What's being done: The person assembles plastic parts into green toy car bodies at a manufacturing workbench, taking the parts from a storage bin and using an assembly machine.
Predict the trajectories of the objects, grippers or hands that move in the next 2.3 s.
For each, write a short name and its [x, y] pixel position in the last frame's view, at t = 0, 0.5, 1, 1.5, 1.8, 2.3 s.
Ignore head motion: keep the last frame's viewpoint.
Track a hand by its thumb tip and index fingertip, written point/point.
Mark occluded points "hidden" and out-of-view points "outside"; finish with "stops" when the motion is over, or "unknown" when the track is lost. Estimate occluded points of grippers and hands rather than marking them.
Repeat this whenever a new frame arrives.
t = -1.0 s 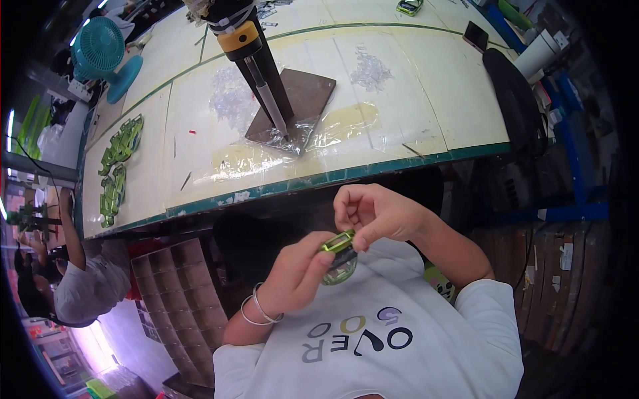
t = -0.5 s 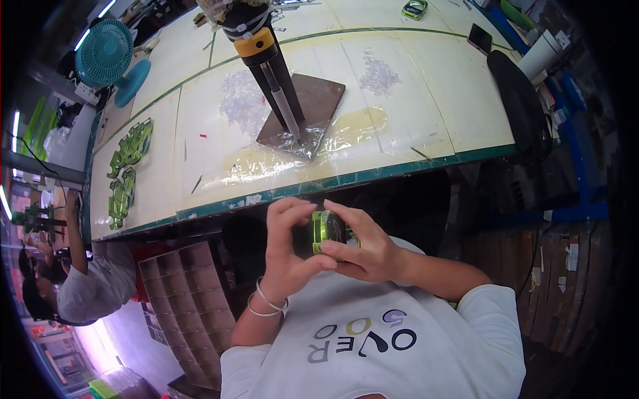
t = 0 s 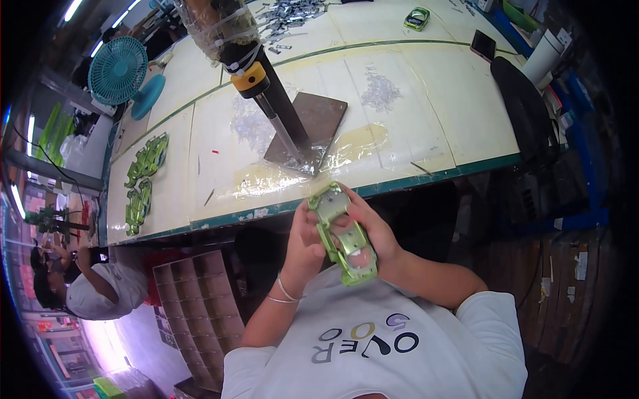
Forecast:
green toy car body: [342, 233] [324, 201] [324, 199] [331, 188] [333, 192] [341, 182]
left hand: [324, 249]/[321, 197] [311, 225]/[301, 167] [301, 216]/[303, 163] [300, 196]/[307, 160] [318, 213]/[300, 161] [325, 268]/[286, 174]
right hand: [348, 210]/[331, 189] [337, 161]/[298, 169] [342, 156]/[308, 162] [352, 151]/[312, 161] [348, 155]/[314, 164] [342, 149]/[312, 169]

